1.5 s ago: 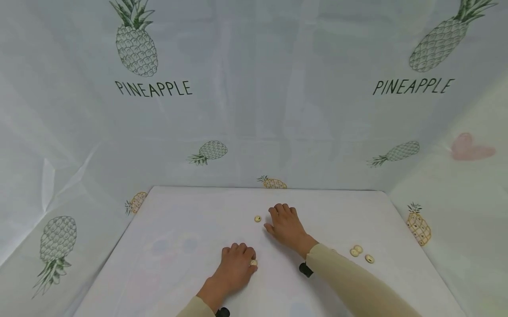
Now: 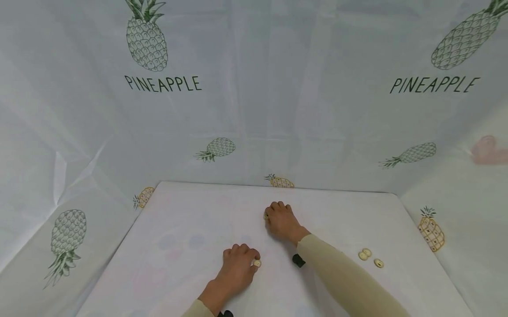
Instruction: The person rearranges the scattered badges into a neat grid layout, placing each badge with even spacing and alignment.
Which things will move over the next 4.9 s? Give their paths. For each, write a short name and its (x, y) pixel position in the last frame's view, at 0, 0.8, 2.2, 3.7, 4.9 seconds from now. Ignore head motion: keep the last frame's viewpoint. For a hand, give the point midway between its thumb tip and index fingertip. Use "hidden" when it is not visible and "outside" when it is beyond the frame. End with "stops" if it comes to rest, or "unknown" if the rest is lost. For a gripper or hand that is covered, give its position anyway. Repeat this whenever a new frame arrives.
small round gold badge: (266, 217) (266, 217) (272, 219) (294, 218) (295, 217)
right hand: (269, 219) (270, 220) (276, 223) (301, 219) (329, 249)

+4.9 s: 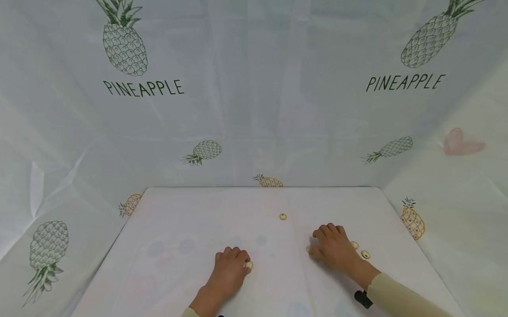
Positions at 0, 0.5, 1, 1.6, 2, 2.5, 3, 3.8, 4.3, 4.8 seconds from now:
small round gold badge: (309, 249) (310, 249) (308, 249) (308, 249) (305, 244) (298, 230) (282, 216) (263, 216) stops
right hand: (317, 245) (315, 253) (313, 253) (313, 252) (312, 245) (304, 231) (289, 219) (269, 219) stops

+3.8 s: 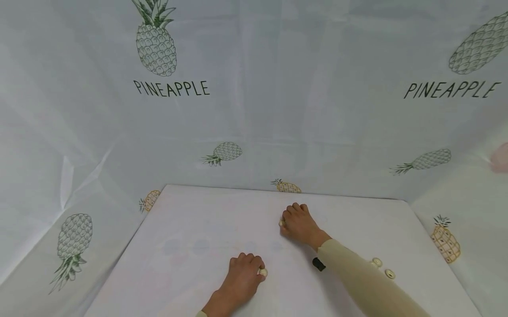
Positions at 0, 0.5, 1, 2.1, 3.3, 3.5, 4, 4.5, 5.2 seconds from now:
right hand: (287, 226) (287, 226) (286, 225) (318, 232) (343, 274) (340, 273) (339, 272) stops

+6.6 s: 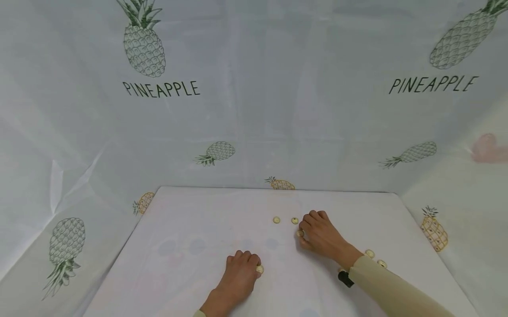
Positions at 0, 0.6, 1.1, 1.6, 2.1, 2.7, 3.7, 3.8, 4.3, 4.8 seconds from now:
small round gold badge: (299, 233) (282, 221) (262, 220) (255, 220) stops
right hand: (305, 235) (285, 223) (267, 222) (261, 223) (260, 223) (261, 222) (307, 227) (315, 229) (346, 248) (347, 271)

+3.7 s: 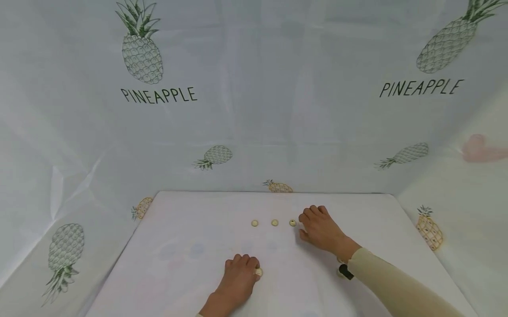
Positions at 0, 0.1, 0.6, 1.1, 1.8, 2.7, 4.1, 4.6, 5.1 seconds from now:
small round gold badge: (341, 273) (341, 273) (341, 273) (341, 273) (340, 271) (338, 270) (315, 247) (305, 238) (299, 238)
right hand: (305, 229) (313, 231) (345, 249) (346, 272) (346, 274) (343, 275) (321, 247) (311, 241) (304, 241)

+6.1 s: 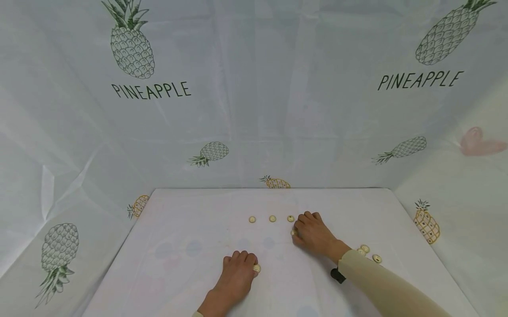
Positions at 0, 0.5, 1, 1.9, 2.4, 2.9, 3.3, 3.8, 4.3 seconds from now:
small round gold badge: (339, 253) (339, 253) (339, 253) hidden hidden (339, 256) (338, 256) (332, 251) (312, 241)
right hand: (299, 236) (300, 236) (330, 232) (344, 258) (343, 259) (344, 261) (343, 262) (338, 254) (317, 243)

